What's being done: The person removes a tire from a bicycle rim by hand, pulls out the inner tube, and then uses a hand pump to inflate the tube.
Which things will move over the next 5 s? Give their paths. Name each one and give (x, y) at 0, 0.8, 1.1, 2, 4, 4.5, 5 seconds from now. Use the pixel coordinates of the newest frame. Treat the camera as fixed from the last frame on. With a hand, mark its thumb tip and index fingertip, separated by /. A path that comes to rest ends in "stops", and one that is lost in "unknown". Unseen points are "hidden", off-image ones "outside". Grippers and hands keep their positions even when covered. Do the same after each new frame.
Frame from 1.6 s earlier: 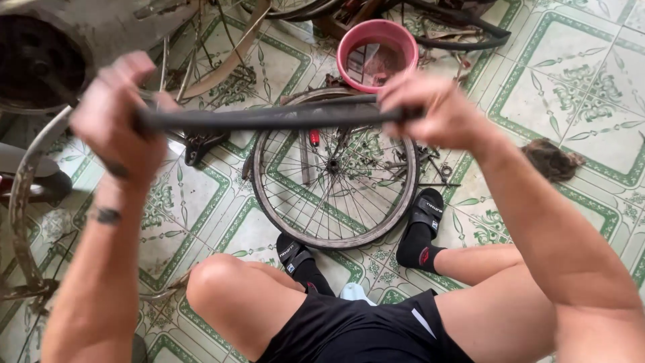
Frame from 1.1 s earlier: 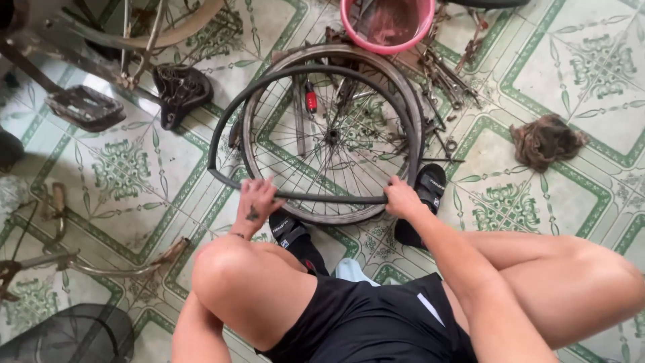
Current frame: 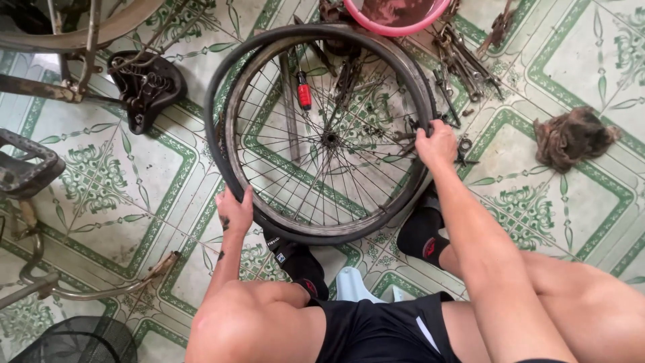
black rubber inner tube: (321, 134) (308, 129) (278, 112) (289, 179) stops
spoked bicycle wheel: (330, 138) (308, 137) (278, 120) (297, 181) stops
left hand: (252, 189)/(235, 179) (233, 184)/(210, 183) (210, 174)/(190, 172) (247, 160)/(225, 138) (318, 16)/(300, 29) outside (454, 60)/(468, 59)
right hand: (419, 131)/(431, 123) (404, 124)/(421, 114) (379, 103)/(395, 91) (591, 138)/(613, 115) unknown

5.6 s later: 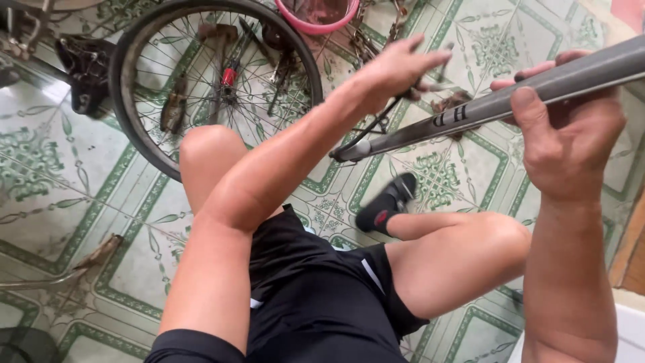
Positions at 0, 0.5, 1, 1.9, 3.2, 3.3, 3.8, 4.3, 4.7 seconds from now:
black rubber inner tube: (215, 91) (215, 91) (215, 91) (215, 91) (215, 91) (215, 91) (178, 50) (157, 27) (142, 26)
grey bicycle pump with hose: (484, 109) (510, 115) (447, 136) (456, 160) (438, 141) (439, 140) (433, 130) (433, 120) (435, 121)
left hand: (450, 61)/(422, 41) (390, 85)/(380, 77) (364, 82)/(345, 72) (334, 57)/(340, 60) (278, 146)/(288, 161) (277, 150)/(288, 164) (272, 147)/(278, 148) (280, 120)/(264, 128) (288, 119)/(268, 121)
right hand: (523, 93)/(557, 68) (483, 120)/(515, 100) (424, 141)/(445, 123) (431, 157)/(453, 148) (318, 79)/(315, 87) (318, 88)/(317, 96) (308, 93)/(307, 99) (297, 75)/(295, 80) (277, 90)/(281, 96)

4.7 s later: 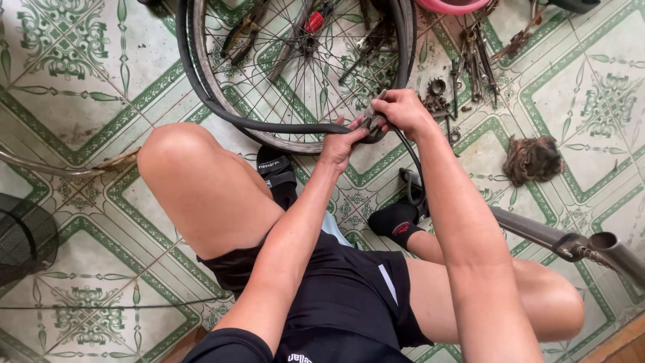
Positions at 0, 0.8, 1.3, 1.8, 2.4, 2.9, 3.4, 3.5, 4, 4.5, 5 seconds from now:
black rubber inner tube: (292, 32) (296, 41) (294, 42) (303, 38) (310, 39) (301, 45) (302, 45) (304, 45) (306, 44) (321, 59) (307, 67)
grey bicycle pump with hose: (529, 230) (540, 232) (534, 235) (529, 236) (527, 239) (534, 244) (540, 244) (541, 245) (536, 242) (523, 239) (475, 230)
left hand: (365, 131)/(342, 117) (370, 135)/(350, 116) (367, 135)/(349, 124) (354, 134)/(343, 135) (349, 143)/(349, 143) (354, 147)/(340, 142) (361, 144)/(348, 139) (361, 145)/(348, 139) (359, 146)/(345, 141) (325, 138)/(329, 145) (215, 95)/(204, 113)
right hand: (373, 101)/(372, 108) (377, 115)/(378, 121) (376, 126)/(384, 111) (371, 140)/(389, 105) (368, 140)/(374, 110) (375, 153)/(378, 131) (373, 150)/(387, 134) (374, 151)/(388, 138) (374, 149)/(384, 146) (383, 150)/(391, 142) (385, 162)/(391, 154)

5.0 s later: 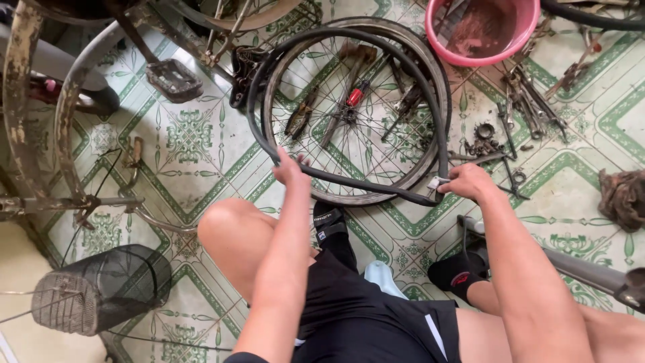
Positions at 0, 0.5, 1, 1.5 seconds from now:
black rubber inner tube: (348, 113) (365, 100) (371, 23) (341, 73)
grey bicycle pump with hose: (564, 264) (548, 252) (591, 266) (563, 256)
left hand: (279, 146)/(275, 160) (337, 102)/(329, 99) outside (289, 109)/(283, 110)
right hand: (439, 189)/(448, 181) (426, 185)/(428, 180) (458, 122)/(465, 108) (405, 142)/(415, 134)

